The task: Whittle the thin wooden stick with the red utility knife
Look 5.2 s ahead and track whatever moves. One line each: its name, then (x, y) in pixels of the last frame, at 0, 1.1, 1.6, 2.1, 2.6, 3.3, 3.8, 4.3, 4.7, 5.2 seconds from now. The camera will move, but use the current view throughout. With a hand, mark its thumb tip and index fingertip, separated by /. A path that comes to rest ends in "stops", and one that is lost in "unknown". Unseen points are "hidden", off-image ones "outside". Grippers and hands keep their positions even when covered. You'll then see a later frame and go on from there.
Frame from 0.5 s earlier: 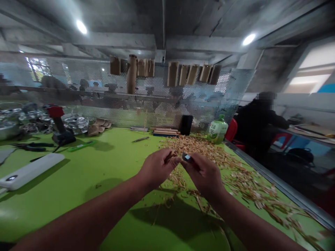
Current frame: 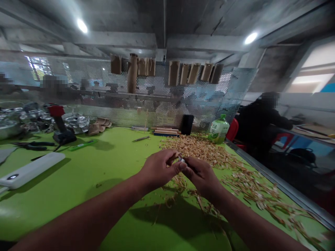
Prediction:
red utility knife: (188, 166) (191, 159) (188, 165) (188, 166) (190, 165) (194, 163) (188, 165) stops
left hand: (186, 163)/(175, 165) (181, 159)/(173, 166) (185, 162)/(176, 163) (183, 162)/(174, 164) (182, 161)/(172, 169) (180, 159)/(181, 163) (180, 157)/(181, 158) (182, 162)/(181, 156) (183, 161)/(174, 165) (182, 159)/(173, 167)
right hand: (179, 165)/(184, 173) (184, 160)/(191, 167) (179, 165)/(187, 173) (179, 165)/(189, 174) (182, 161)/(191, 170) (185, 159)/(185, 157) (181, 165)/(188, 172) (180, 164)/(190, 173) stops

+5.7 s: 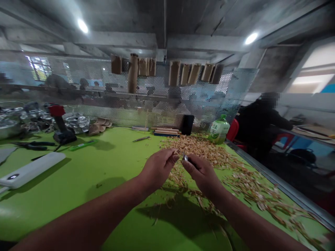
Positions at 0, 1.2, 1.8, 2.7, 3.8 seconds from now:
thin wooden stick: (172, 157) (169, 161) (168, 159) (175, 161) (167, 151)
red utility knife: (191, 162) (191, 166) (202, 155) (200, 164) (195, 164)
left hand: (179, 155)/(179, 157) (183, 160)/(173, 167) (182, 157)/(172, 165) (178, 163)/(174, 166) (175, 148)/(172, 148)
right hand: (182, 161)/(190, 171) (180, 164)/(189, 173) (191, 153)/(196, 163) (188, 156)/(189, 157) (184, 153)/(184, 153)

